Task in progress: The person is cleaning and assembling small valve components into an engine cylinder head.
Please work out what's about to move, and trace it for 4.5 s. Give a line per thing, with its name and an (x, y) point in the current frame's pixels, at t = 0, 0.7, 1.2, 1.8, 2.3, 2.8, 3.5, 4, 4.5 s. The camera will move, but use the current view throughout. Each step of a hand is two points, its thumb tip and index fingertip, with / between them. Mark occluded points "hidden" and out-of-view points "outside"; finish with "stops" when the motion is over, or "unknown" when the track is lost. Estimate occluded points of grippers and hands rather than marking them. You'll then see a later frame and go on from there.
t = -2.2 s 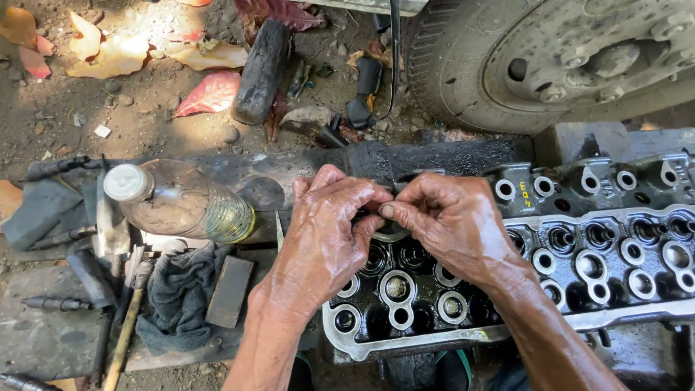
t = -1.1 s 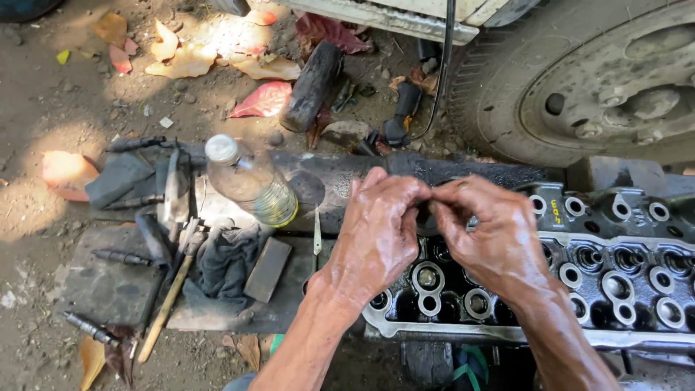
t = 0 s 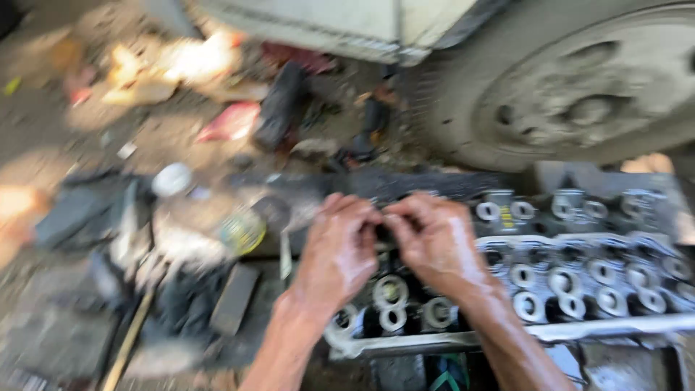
rolled dark sandpaper: (382, 226) hidden hidden (478, 205) (436, 215) (391, 227) (383, 222) stops
left hand: (364, 230)/(381, 227) (261, 247)/(286, 212) (262, 174)/(267, 171) (387, 227)/(389, 216) (391, 225)/(395, 219) (367, 230)/(402, 215) (330, 246)/(358, 215) (336, 252)/(358, 224) (337, 251)/(358, 223)
right hand: (391, 217)/(385, 217) (394, 252)/(385, 238) (395, 231)/(381, 205) (463, 200)/(458, 180) (468, 198)/(465, 176) (413, 243)/(400, 192) (394, 214)/(394, 195) (398, 212)/(397, 197) (393, 212)/(391, 197)

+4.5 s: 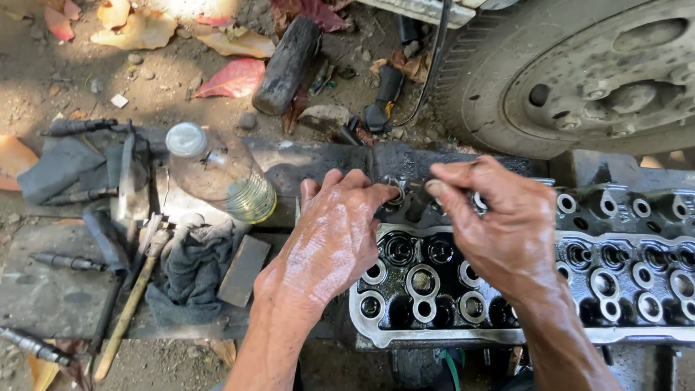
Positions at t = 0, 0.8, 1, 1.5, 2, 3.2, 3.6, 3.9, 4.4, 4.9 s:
right hand: (435, 189)/(435, 171) (441, 191)/(446, 176) (432, 194)/(432, 180) (419, 211)/(418, 196) (431, 205)/(422, 179) (421, 216)/(420, 202) (441, 199)/(442, 193) (426, 202)/(429, 197) (436, 204)/(438, 206) (430, 199)/(435, 204)

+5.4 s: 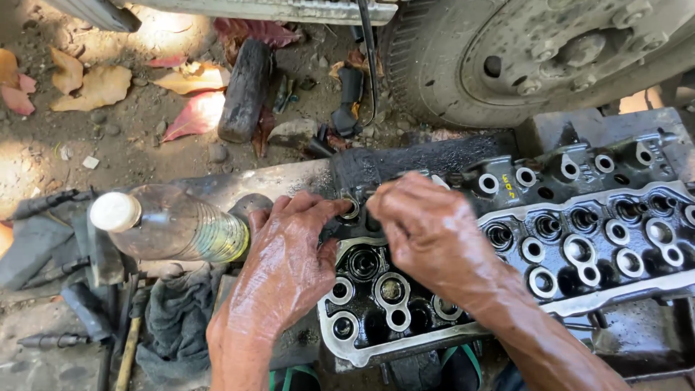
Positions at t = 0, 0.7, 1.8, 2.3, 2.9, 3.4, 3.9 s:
rolled dark sandpaper: (371, 216) (370, 212) (483, 190) (369, 202) (361, 207) (389, 211) (427, 197)
left hand: (323, 253)/(345, 209) (333, 248)/(349, 204) (386, 208)/(398, 202) (313, 206)/(315, 172) (316, 225)/(322, 197) (363, 235)/(366, 192) (410, 237)/(411, 225)
right hand: (383, 215)/(380, 220) (379, 228)/(368, 221) (459, 192)/(447, 170) (367, 210)/(369, 194) (363, 212)/(373, 214) (411, 192)/(417, 181) (430, 221)/(435, 146)

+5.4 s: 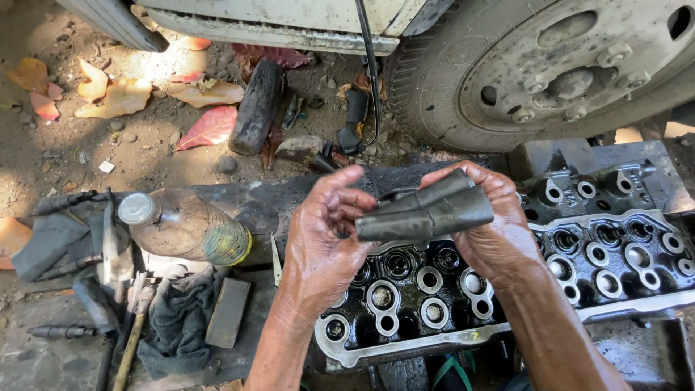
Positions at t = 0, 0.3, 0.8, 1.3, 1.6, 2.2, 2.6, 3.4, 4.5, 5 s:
rolled dark sandpaper: (426, 213) (417, 214) (403, 215) (394, 212) (388, 213) (380, 210) (385, 214) (390, 204) (362, 215) (360, 212)
left hand: (387, 235)/(362, 174) (373, 240)/(389, 215) (389, 233)/(388, 222) (374, 230)/(378, 223) (362, 225)/(376, 199) (371, 220)/(370, 208) (383, 231)/(381, 217) (357, 212)/(373, 194) (342, 224)/(357, 185) (350, 218)/(365, 197)
right hand: (439, 193)/(436, 182) (422, 204)/(430, 205) (417, 209)/(430, 218) (420, 229)/(415, 202) (420, 216)/(419, 217) (411, 217)/(424, 226) (416, 207)/(429, 220) (391, 207)/(396, 201) (371, 216)/(378, 207) (372, 210)/(370, 210)

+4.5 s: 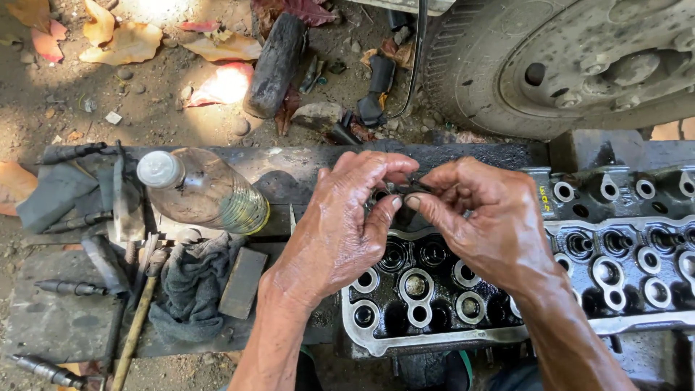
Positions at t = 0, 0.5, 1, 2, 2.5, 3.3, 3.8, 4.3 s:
clear plastic bottle with white cap: (203, 190) (203, 190) (203, 190) (203, 190) (203, 190) (203, 190) (203, 190) (302, 203)
left hand: (385, 211)/(410, 169) (397, 205)/(421, 184) (361, 208)/(391, 169) (358, 226)/(379, 207) (358, 225)/(375, 206) (359, 234)/(378, 208) (213, 264)/(116, 180) (258, 272)/(270, 162)
right hand: (416, 204)/(426, 194) (419, 198)/(419, 198) (412, 211)/(407, 195) (414, 195)/(415, 187) (411, 199)/(410, 189) (424, 194)/(429, 178) (420, 206)/(418, 180) (423, 202)/(420, 180)

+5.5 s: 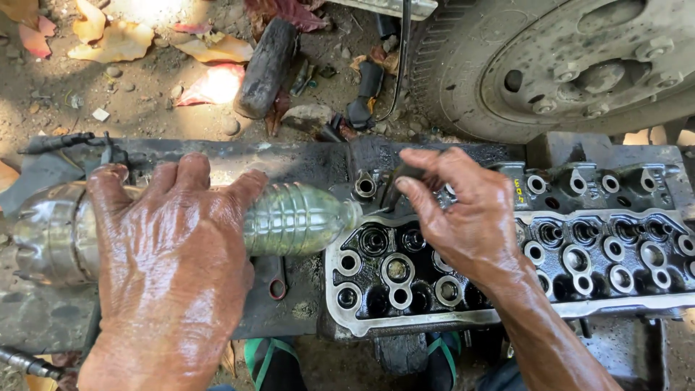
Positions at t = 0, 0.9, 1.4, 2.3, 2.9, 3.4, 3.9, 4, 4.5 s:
rolled dark sandpaper: (399, 185) (390, 195) (393, 190) (393, 195) (498, 145) (517, 179) (515, 178) (510, 179) (499, 188)
clear plastic bottle with white cap: (185, 228) (214, 221) (213, 211) (244, 171) (234, 167) stops
left hand: (224, 248)/(253, 184) (255, 218)/(271, 175) (227, 241)/(261, 168) (249, 222)/(208, 134) (295, 178)/(271, 102) (438, 209)/(483, 187) (458, 222)/(476, 210) (455, 207)/(487, 170) (445, 226)/(462, 202)
right hand: (402, 184)/(405, 158) (391, 207)/(382, 187) (393, 196)/(387, 172) (392, 205)/(385, 191) (505, 143)/(534, 115) (531, 177)/(553, 150) (522, 182)/(529, 153) (519, 186)/(528, 158) (496, 191)/(507, 167)

